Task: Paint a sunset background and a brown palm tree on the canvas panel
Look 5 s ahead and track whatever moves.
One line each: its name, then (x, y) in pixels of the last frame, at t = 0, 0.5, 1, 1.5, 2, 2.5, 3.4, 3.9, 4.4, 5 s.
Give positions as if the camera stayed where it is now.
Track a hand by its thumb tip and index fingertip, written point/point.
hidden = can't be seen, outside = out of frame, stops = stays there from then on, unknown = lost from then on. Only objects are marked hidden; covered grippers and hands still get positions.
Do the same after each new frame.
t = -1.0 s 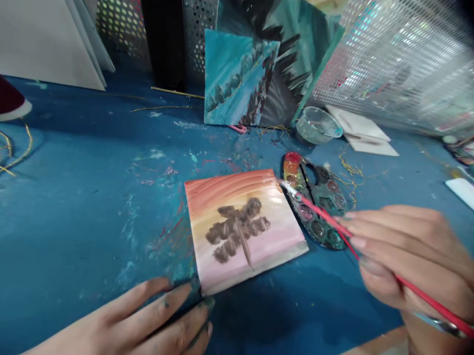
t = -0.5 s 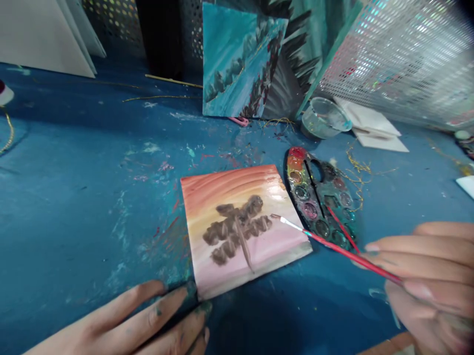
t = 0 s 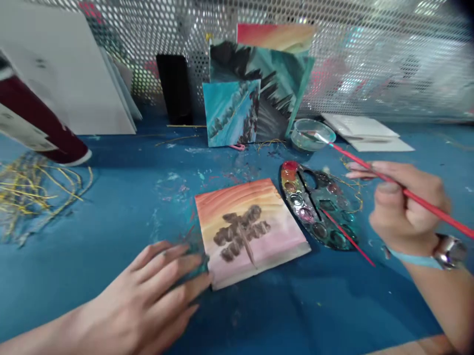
small canvas panel with sunset and brown tree: (250, 230) (244, 207) (217, 179) (208, 167) (184, 168) (155, 174) stops
long red paintbrush: (396, 184) (424, 196) (436, 165) (424, 170) (432, 169) (409, 166) (427, 176) (428, 174) (432, 173) (455, 166)
left hand: (190, 303)/(206, 285) (282, 248)/(301, 221) (247, 207)/(253, 183) (254, 199)/(265, 182) (236, 175)/(235, 162) (226, 278)/(231, 266) (224, 272)/(233, 262) (228, 278)/(234, 264) stops
right hand: (372, 185)/(383, 162) (375, 180)/(399, 161) (410, 171)/(439, 142) (396, 172)/(402, 146) (405, 172)/(412, 145) (396, 182)/(396, 161) (393, 175)/(372, 191) (385, 179)/(363, 194) (386, 180)/(362, 196) (381, 182)/(353, 197)

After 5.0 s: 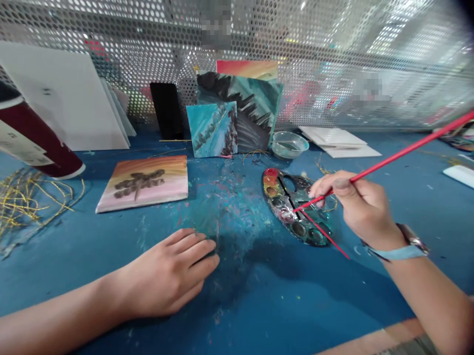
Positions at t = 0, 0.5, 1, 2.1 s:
long red paintbrush: (381, 164) (384, 162) (407, 107) (340, 138)
left hand: (209, 271)/(217, 263) (204, 268)/(218, 262) (206, 261)/(217, 263) (200, 259)/(218, 265)
right hand: (334, 180)/(319, 195) (333, 180)/(320, 198) (357, 110)/(348, 125) (326, 138)/(321, 137)

